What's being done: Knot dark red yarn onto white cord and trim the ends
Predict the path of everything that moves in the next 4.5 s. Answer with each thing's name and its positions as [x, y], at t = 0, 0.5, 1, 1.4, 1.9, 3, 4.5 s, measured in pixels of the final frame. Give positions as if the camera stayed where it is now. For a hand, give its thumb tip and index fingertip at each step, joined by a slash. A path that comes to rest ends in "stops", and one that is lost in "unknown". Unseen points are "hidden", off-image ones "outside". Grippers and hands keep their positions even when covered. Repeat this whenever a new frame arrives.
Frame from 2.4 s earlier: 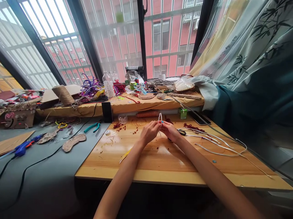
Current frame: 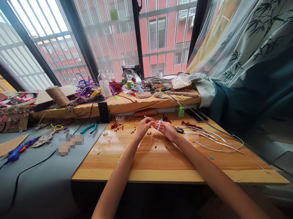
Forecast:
left hand: [154, 122]/[154, 121] [156, 123]/[156, 123] [154, 124]/[154, 125] [154, 124]/[154, 126] [153, 123]/[154, 125] [158, 127]/[158, 122] [157, 126]/[159, 124]
right hand: [159, 121]/[157, 121] [155, 126]/[152, 124] [152, 127]/[150, 127] [154, 127]/[150, 128] [152, 128]/[152, 131] [159, 122]/[158, 121] [154, 128]/[154, 129]

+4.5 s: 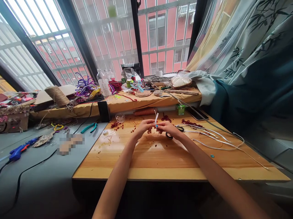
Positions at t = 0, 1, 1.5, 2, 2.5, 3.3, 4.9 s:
short white cords: [156, 120] [151, 118] [153, 120] [153, 121] [153, 120] [150, 121] hidden
left hand: [157, 125]/[159, 123] [156, 121]/[154, 123] [157, 122]/[153, 124] [158, 124]/[154, 126] [158, 124]/[156, 126] [154, 120]/[153, 123] [160, 119]/[161, 116]
right hand: [154, 127]/[154, 128] [154, 125]/[154, 126] [153, 126]/[153, 129] [155, 129]/[153, 132] [157, 128]/[156, 134] [153, 128]/[155, 131] [154, 126]/[155, 128]

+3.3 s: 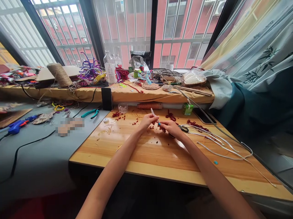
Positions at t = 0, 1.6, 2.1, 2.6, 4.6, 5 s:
short white cords: [155, 116] hidden [159, 121] hidden hidden [201, 102]
long dark red yarn strand: [197, 125] [197, 125] [203, 128] [202, 111] hidden [180, 130]
left hand: [160, 116]/[157, 119] [167, 116]/[168, 113] [198, 122]/[198, 125] [203, 96]/[204, 100] [155, 140]/[155, 128] [130, 128]/[128, 119]
right hand: [158, 124]/[159, 127] [158, 122]/[158, 124] [155, 124]/[154, 121] [163, 126]/[157, 124] unknown

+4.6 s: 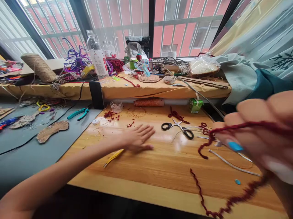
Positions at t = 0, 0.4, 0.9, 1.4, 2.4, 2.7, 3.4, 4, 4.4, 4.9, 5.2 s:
short white cords: hidden [244, 102] [179, 119] [165, 122] [158, 132] [159, 133] [159, 136] [168, 128] [162, 143] [163, 142] [181, 119]
long dark red yarn strand: hidden [197, 157] [164, 167] [170, 165] [166, 161] [165, 160] [166, 160] [169, 164] [166, 158] [164, 156] [160, 119]
left hand: [154, 149]/[155, 131] [124, 131]/[123, 120] [123, 129]/[121, 118] [168, 138]/[166, 140] [157, 132]/[158, 131] [157, 132]/[158, 134] [157, 133]/[156, 135] [160, 144]/[157, 142] [156, 131]/[154, 131] [147, 125]/[151, 124] [139, 119]/[140, 119]

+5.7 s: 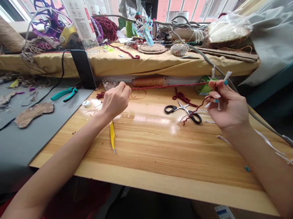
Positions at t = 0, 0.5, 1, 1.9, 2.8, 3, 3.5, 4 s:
short white cords: [223, 86] [222, 85] [171, 125] [183, 109] [188, 150] stops
long dark red yarn strand: [179, 86] [191, 102] [176, 136] [163, 102] [152, 122] [169, 140] [170, 143] [172, 144]
black-handled scissors: [183, 111] [183, 111] [183, 111] [183, 111] [183, 111] [183, 111] [181, 109] [179, 118]
left hand: [130, 92]/[131, 94] [122, 87]/[124, 83] [164, 129]/[172, 123] [139, 91]/[140, 108] [133, 84]/[149, 80] [154, 116]/[162, 109] [164, 124]/[168, 114] [161, 121]/[173, 119]
right hand: [216, 84]/[219, 83] [215, 84]/[215, 88] [171, 127]/[168, 136] [187, 108]/[186, 115] [186, 113]/[184, 115] [186, 116]/[189, 121] [188, 114]/[191, 119] [180, 121]/[187, 125]

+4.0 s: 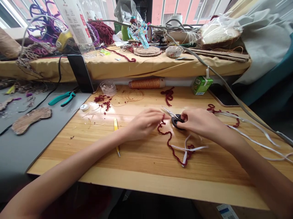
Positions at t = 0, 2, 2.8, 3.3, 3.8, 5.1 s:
long dark red yarn strand: [170, 144] [157, 133] [173, 150] stops
short dark red yarn piece: hidden hidden [141, 104] [153, 110] [167, 110] [158, 118]
black-handled scissors: [176, 119] hidden [181, 109] [168, 115] stops
left hand: [158, 122]/[170, 119] [143, 101]/[146, 83] [143, 99]/[152, 92] [158, 116]/[167, 107] [156, 117]/[158, 128] [154, 115]/[158, 114]

